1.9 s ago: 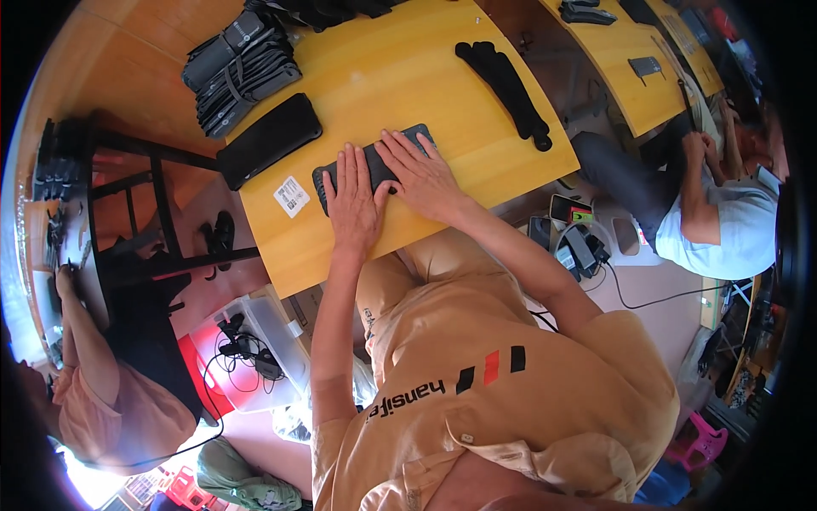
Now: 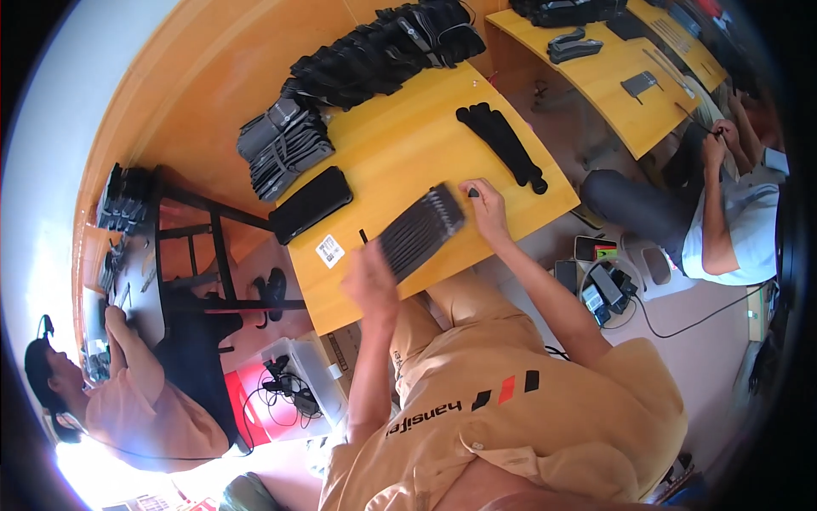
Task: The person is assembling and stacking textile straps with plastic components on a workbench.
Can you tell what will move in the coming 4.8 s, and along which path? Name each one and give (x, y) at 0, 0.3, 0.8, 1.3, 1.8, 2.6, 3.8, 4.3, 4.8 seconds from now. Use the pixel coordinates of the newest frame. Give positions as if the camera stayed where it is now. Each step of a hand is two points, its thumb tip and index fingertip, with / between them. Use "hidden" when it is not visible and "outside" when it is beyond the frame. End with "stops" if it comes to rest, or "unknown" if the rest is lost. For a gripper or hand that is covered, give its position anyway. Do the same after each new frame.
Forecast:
panel of overlapping gray straps: (416, 233) (376, 260) (384, 266) (387, 273) (416, 295) (339, 246) (318, 205) (315, 199) (315, 199)
left hand: (364, 237)/(365, 253) (313, 285)/(322, 301) (320, 289)/(346, 289) (325, 288)/(346, 276) (367, 290)/(373, 279) (288, 258)/(293, 254) (277, 221)/(270, 224) (311, 201)/(294, 182) (320, 206)/(302, 187)
right hand: (476, 190)/(469, 188) (477, 182)/(464, 188) (422, 198)/(415, 222) (423, 209)/(415, 228) (409, 238)/(407, 245) (379, 226)/(383, 220) (343, 170)/(350, 157) (321, 199)/(314, 174) (329, 206)/(319, 179)

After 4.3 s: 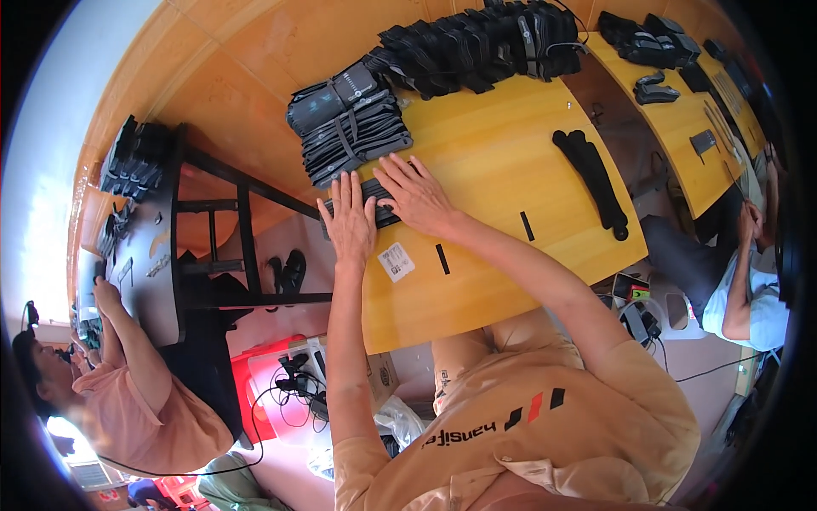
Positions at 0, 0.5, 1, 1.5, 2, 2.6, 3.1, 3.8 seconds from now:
bunch of black straps: (594, 179) (594, 179) (593, 170) (562, 198) (534, 237) (567, 225) (573, 243) (559, 236)
thin stack of gray straps: hidden hidden hidden (549, 222) (518, 267) (539, 250) (542, 270) (532, 262)
left hand: (370, 199)/(352, 174) (377, 205)/(359, 181) (367, 204)/(343, 176) (536, 268)/(532, 248) (528, 273)/(524, 260) (540, 291)/(521, 273) (538, 329)/(527, 305) (544, 324)/(537, 305)
right hand: (385, 200)/(381, 170) (390, 209)/(384, 176) (576, 190)/(599, 162) (584, 235)/(569, 235) (543, 295)/(529, 271) (548, 277)/(541, 263) (552, 300)/(550, 285) (545, 318)/(543, 284)

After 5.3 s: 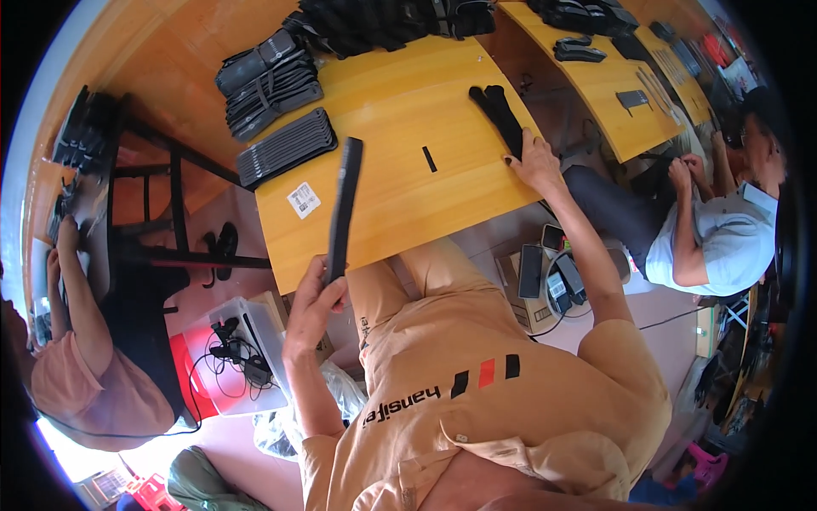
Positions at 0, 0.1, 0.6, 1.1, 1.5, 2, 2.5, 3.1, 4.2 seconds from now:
thin stack of gray straps: (343, 215) (359, 221) (380, 257) (338, 252) (313, 241) (329, 243) (324, 243) (334, 235) (342, 235)
left hand: (342, 278)/(344, 267) (352, 282)/(350, 267) (359, 288)/(351, 270) (375, 249)/(377, 234) (327, 242)/(347, 228) (354, 244)/(359, 229) (369, 250)/(360, 234) (386, 253)/(376, 236) (391, 267)/(398, 273)
right hand: (509, 157)/(528, 129) (510, 158)/(531, 125) (429, 246)/(407, 216) (386, 267)/(386, 243) (404, 251)/(393, 231) (399, 258)/(390, 253) (402, 260)/(391, 256) (410, 253)/(404, 247) (411, 262)/(404, 260)

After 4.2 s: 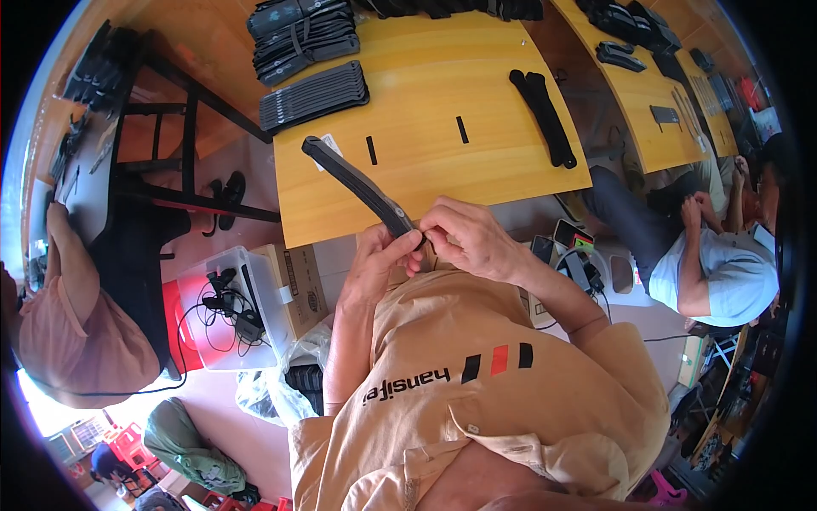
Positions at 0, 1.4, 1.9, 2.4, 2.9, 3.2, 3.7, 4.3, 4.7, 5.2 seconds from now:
thin stack of gray straps: (368, 190) (390, 210) (424, 211) (428, 216) (333, 237) (305, 210) (316, 206) stops
single gray strap with logo: hidden hidden (450, 152) (451, 157) (538, 26) (508, 55) (515, 141) (421, 174) (402, 133) (405, 129)
left hand: (414, 232)/(419, 240) (418, 240)/(425, 221) (423, 275)/(435, 253) (411, 226)/(438, 239) (331, 255)/(359, 260) (308, 219)/(319, 214) (318, 211)/(296, 210) (380, 190)/(378, 193) (360, 143)/(358, 149) (363, 133)/(356, 140)
right hand: (436, 229)/(431, 226) (436, 228)/(432, 227) (463, 108)/(459, 111) (470, 99)/(461, 104) (557, 13)/(547, 7) (561, 50)/(548, 42) (550, 126)/(538, 113) (481, 158)/(474, 147) (463, 121)/(458, 120) (461, 118)/(457, 117)

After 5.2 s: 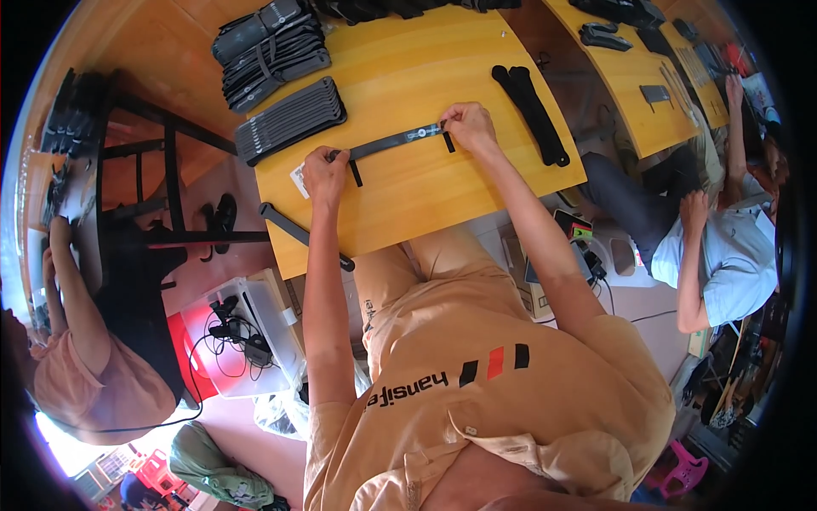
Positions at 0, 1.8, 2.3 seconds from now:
left hand: (344, 152)/(338, 158) (379, 181)/(353, 149) (256, 238)/(259, 227)
right hand: (444, 123)/(441, 122) (421, 173)/(427, 137) (395, 220)/(393, 190)

